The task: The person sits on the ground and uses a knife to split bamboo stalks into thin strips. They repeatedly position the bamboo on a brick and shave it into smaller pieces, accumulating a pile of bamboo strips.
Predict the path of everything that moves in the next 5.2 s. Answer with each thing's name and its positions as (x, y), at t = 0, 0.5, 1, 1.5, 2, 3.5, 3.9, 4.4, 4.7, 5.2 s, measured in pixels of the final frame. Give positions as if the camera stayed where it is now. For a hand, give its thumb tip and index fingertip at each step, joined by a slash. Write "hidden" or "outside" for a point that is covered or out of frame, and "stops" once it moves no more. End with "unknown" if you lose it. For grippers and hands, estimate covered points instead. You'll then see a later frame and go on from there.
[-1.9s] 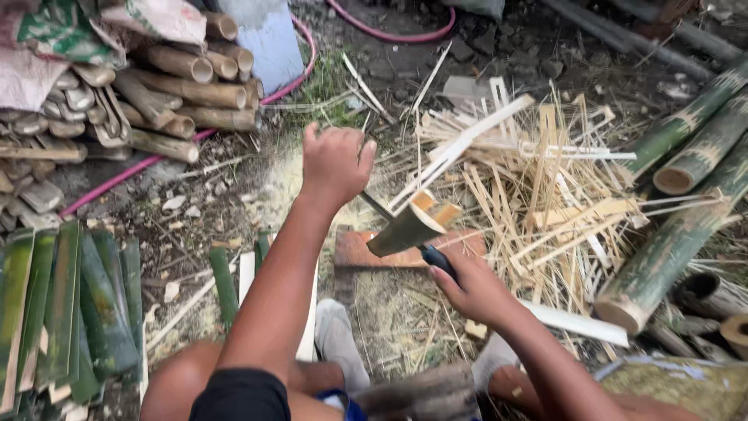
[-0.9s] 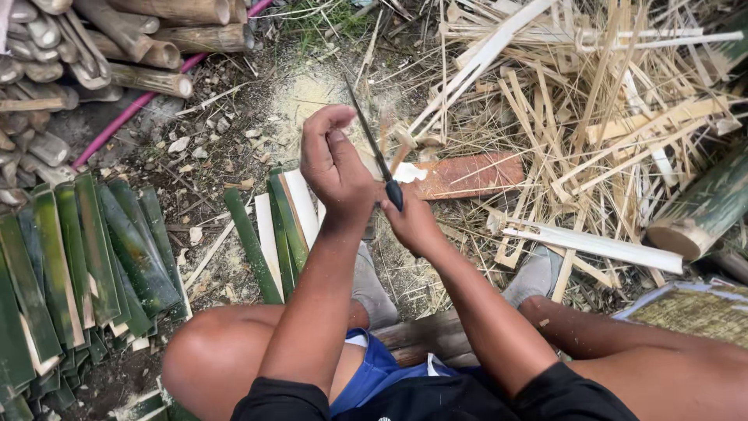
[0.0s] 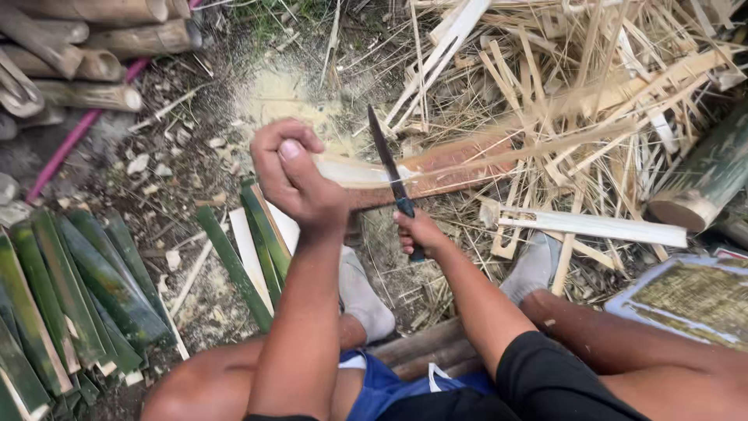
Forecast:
long knife with dark blue handle: (392, 173) (411, 106) (401, 165) (392, 163) (402, 179) (400, 191) (405, 193) (334, 170) (403, 196) (389, 170)
wide green bamboo slat: (345, 172) (313, 90) (349, 105) (341, 112) (362, 100) (312, 167) (305, 172) (294, 161) (292, 172) (320, 174)
left hand: (292, 130)/(303, 114) (323, 68)/(328, 75) (362, 74)/(359, 87) (353, 82)/(348, 94) (377, 72)/(370, 88) (216, 113)/(224, 93) (204, 134)/(205, 122) (216, 137)/(236, 136) (207, 141)/(228, 148) (276, 131)/(289, 139)
right hand: (393, 206)/(399, 214) (422, 190)/(419, 185) (404, 200)/(409, 199) (404, 208)/(415, 211) (410, 208)/(423, 211) (409, 231)/(419, 223) (412, 229)/(425, 224) (361, 227)/(369, 209) (409, 231)/(423, 227) (409, 238)/(419, 230)

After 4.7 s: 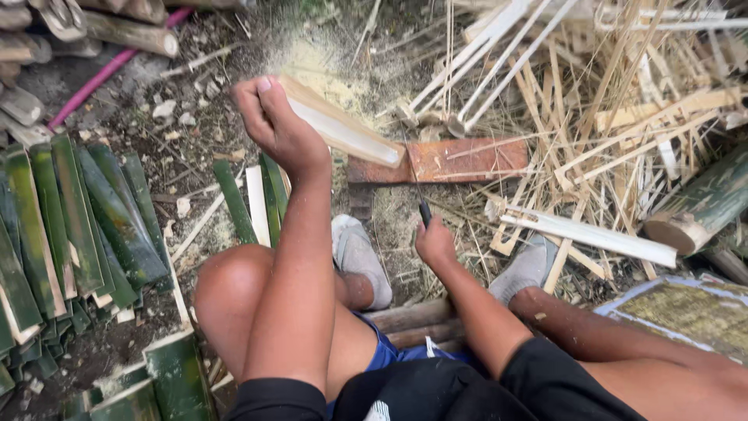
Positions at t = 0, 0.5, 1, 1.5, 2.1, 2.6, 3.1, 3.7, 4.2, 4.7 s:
long knife with dark blue handle: (416, 185) (409, 155) (394, 135) (402, 145) (414, 162) (466, 171) (434, 170) (370, 125) (394, 142) (417, 178)
wide green bamboo slat: (337, 126) (369, 126) (354, 96) (359, 110) (368, 119) (395, 203) (363, 108) (332, 134) (337, 135) (344, 131)
left hand: (266, 82)/(282, 94) (339, 77)/(347, 89) (363, 79)/(339, 64) (355, 76)/(322, 80) (350, 84)/(321, 90) (404, 167)/(414, 157) (382, 108)/(384, 98) (286, 106)/(301, 116) (287, 96)/(304, 101) (304, 73)/(313, 45)
right hand: (418, 219)/(431, 217) (420, 222)/(430, 216) (412, 225)/(419, 212) (416, 218)/(427, 214) (426, 224)/(435, 224) (464, 218)/(472, 222) (443, 224)/(457, 212) (388, 203)/(396, 203) (415, 211)/(424, 216) (425, 213)/(434, 218)

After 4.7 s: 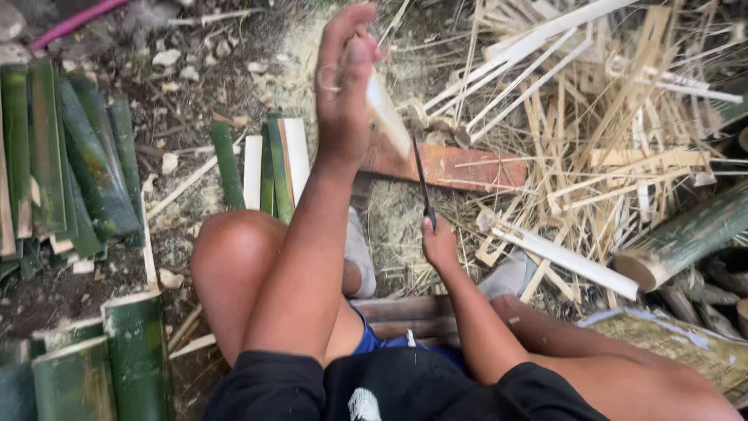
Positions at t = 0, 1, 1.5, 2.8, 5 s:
long knife with dark blue handle: (421, 178) (404, 120) (416, 164) hidden (448, 139)
wide green bamboo slat: (383, 111) (390, 108) (375, 89) hidden hidden
narrow green bamboo slat: (227, 166) (227, 166) (227, 166) (225, 235) (394, 95)
left hand: (360, 43)/(370, 19) (395, 60)/(363, 67) (396, 35)/(370, 27) (252, 306)/(219, 300) (419, 88)/(407, 45)
right hand: (422, 213)/(429, 220) (411, 208)/(414, 210) (422, 211)/(428, 220) (382, 235)/(385, 240) (443, 208)/(463, 192)

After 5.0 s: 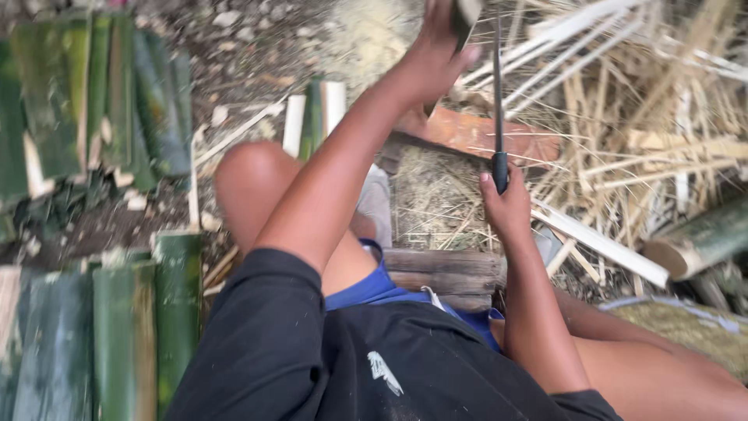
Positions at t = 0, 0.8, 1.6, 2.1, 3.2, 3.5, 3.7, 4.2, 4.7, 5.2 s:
long knife with dark blue handle: (498, 105) (499, 96) (482, 41) (494, 45) (462, 60) (459, 101) (469, 110) (436, 103) (449, 7) (433, 97)
narrow green bamboo slat: (450, 53) (482, 102) (479, 98) (483, 104) (474, 104) (471, 92) (473, 101) (433, 64) (499, 4) (508, 12)
left hand: (479, 43)/outside (481, 143)/(492, 90) (475, 132)/(484, 85) (476, 138)/(487, 91) outside (471, 5)/outside outside (405, 12)/outside (471, 22)/outside (442, 23)/outside
right hand: (484, 174)/(505, 162) (489, 194)/(508, 173) (481, 181)/(499, 159) (482, 184)/(500, 167) (480, 186)/(492, 173) (466, 156)/(478, 149) (479, 179)/(488, 168) (437, 148)/(449, 149) (448, 137)/(462, 126) (432, 153)/(444, 152)

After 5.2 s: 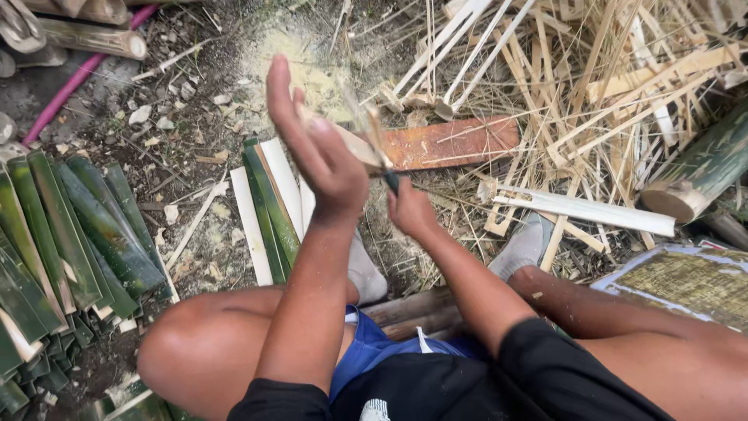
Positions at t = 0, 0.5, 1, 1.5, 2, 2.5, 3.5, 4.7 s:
long knife with dark blue handle: (372, 140) (381, 164) (433, 102) (403, 103) (396, 149) (412, 179) (361, 128) (384, 139)
narrow green bamboo slat: (348, 140) (373, 129) (392, 122) (385, 90) (368, 127) (330, 136) (332, 126) (331, 118)
left hand: (315, 128)/(288, 85) (331, 115)/(345, 111) (350, 69)/(362, 70) (391, 71)/(397, 71) (313, 95)/(323, 95) (241, 95)/(254, 81) (277, 81)/(299, 89) (316, 88)/(302, 93)
right hand: (390, 195)/(403, 187) (397, 202)/(404, 186) (439, 161)/(426, 167) (418, 185)/(419, 190) (411, 201)/(419, 209) (420, 219)/(426, 223) (390, 217)/(399, 213) (397, 203)/(408, 212)

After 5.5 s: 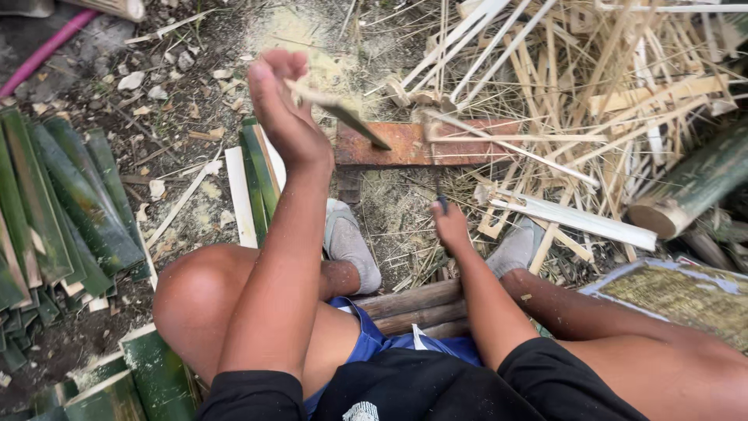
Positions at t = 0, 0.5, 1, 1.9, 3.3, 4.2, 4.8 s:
long knife with dark blue handle: (435, 170) (458, 157) (414, 160) (382, 115) (407, 147) (412, 170) (326, 153)
narrow green bamboo slat: (339, 115) (403, 134) (360, 117) (342, 111) (365, 99) (363, 71) hidden
left hand: (275, 80)/(294, 69) (412, 136)/(407, 91) (327, 90)/(333, 84) (293, 59)/(319, 79) (373, 62)/(345, 61) (393, 60)/(349, 54) unknown
right hand: (435, 202)/(443, 209) (458, 202)/(468, 194) (420, 205)/(429, 198) (399, 203)/(410, 201) (408, 195)/(418, 200) (411, 210)/(420, 219) (357, 202)/(367, 204)

